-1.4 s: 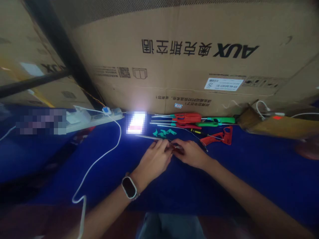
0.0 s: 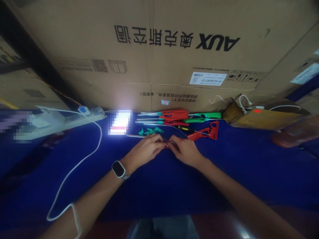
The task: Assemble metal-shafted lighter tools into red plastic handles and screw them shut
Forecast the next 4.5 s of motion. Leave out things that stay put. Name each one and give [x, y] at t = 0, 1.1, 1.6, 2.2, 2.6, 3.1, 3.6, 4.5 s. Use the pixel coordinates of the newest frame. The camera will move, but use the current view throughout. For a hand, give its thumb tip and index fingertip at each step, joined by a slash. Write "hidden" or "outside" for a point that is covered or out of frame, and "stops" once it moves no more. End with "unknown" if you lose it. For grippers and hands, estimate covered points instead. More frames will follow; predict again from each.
left hand: [164, 147]/[168, 148] [162, 146]/[162, 152] [162, 149]/[160, 149] [156, 137]/[158, 134] [160, 141]/[163, 141] [161, 141]/[162, 142] [155, 141]/[159, 141] [155, 142]/[156, 145]
right hand: [169, 144]/[170, 145] [170, 145]/[170, 146] [169, 144]/[169, 145] [168, 145]/[167, 142] [166, 146]/[164, 142] stops

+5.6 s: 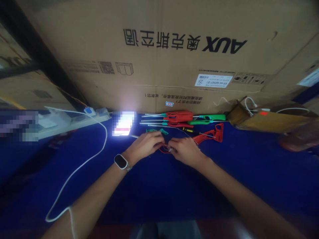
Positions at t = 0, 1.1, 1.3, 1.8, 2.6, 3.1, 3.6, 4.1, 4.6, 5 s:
red lighter handle half with metal shaft: [165, 147] [166, 147] [167, 147] [167, 147] [166, 145] [165, 142] [165, 142] [165, 142] [164, 143] [162, 141]
left hand: [162, 144]/[164, 146] [164, 144]/[165, 147] [165, 145]/[166, 147] [163, 143]/[165, 146] [162, 143]/[166, 144] [160, 141]/[167, 141] [161, 140]/[166, 141] [160, 139]/[165, 141] [160, 139]/[165, 139] [150, 139]/[153, 136]
right hand: [171, 148]/[169, 149] [169, 146]/[170, 150] [170, 145]/[170, 148] [171, 144]/[169, 147] [171, 150]/[165, 144] [169, 144]/[166, 140] stops

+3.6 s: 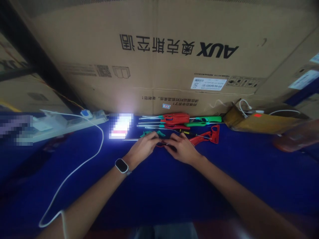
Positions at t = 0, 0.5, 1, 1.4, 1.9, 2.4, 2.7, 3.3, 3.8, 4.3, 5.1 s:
smartphone with lit screen: [121, 126] [121, 126] [121, 126] [121, 126] [121, 126] [121, 126] [121, 126] [121, 126] [121, 126] [121, 127] [114, 124]
left hand: [158, 142]/[163, 143] [157, 141]/[162, 144] [157, 141]/[162, 141] [146, 141]/[150, 138] [145, 138]/[151, 140] [145, 144]/[150, 139] [161, 148]/[164, 145] [162, 148]/[164, 146] [115, 127]/[117, 120] [128, 137]/[129, 129] [120, 127]/[110, 119]
right hand: [166, 146]/[161, 141] [166, 147]/[161, 141] [165, 147]/[161, 143] [166, 146]/[161, 142] [166, 144]/[160, 141] [165, 145]/[167, 145] [165, 147]/[165, 145] stops

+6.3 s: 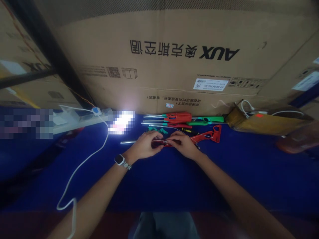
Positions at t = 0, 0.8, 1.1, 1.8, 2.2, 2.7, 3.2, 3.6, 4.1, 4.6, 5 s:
left hand: [162, 145]/[163, 139] [164, 146]/[165, 142] [163, 146]/[166, 142] [163, 145]/[166, 142] [163, 145]/[166, 142] [163, 144]/[167, 142] [163, 144]/[166, 145] [162, 143]/[162, 139] [164, 141]/[166, 136] stops
right hand: [168, 141]/[165, 141] [171, 143]/[172, 144] [173, 142]/[174, 145] [170, 141]/[172, 141] [170, 142]/[171, 141] [171, 143]/[172, 143] [168, 143]/[172, 142] [172, 142]/[172, 141] [171, 139]/[168, 137] [169, 142]/[166, 141] [169, 144]/[167, 143]

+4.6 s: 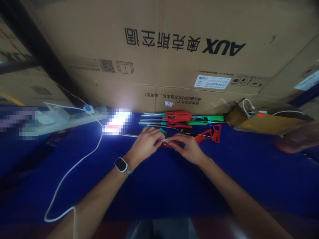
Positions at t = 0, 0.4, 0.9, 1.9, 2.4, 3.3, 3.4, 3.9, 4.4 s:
left hand: [163, 141]/[163, 142] [162, 140]/[164, 142] [166, 141]/[166, 140] [169, 135]/[167, 138] [167, 137]/[168, 137] [173, 144]/[171, 142] [173, 143]/[172, 141] [173, 138]/[172, 142] [171, 138]/[172, 139]
right hand: [169, 143]/[166, 142] [169, 146]/[166, 144] [170, 144]/[168, 135] [169, 144]/[167, 137] [170, 143]/[166, 136] [170, 137]/[170, 142] [170, 137]/[170, 142] [170, 137]/[171, 142] [174, 139]/[170, 134]

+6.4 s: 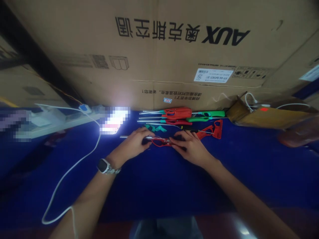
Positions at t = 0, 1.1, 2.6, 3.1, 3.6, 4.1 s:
right hand: [174, 146]/[168, 140] [166, 142]/[163, 137] [163, 138]/[161, 141] [163, 140]/[160, 142] [164, 142]/[161, 143] [163, 140]/[164, 141]

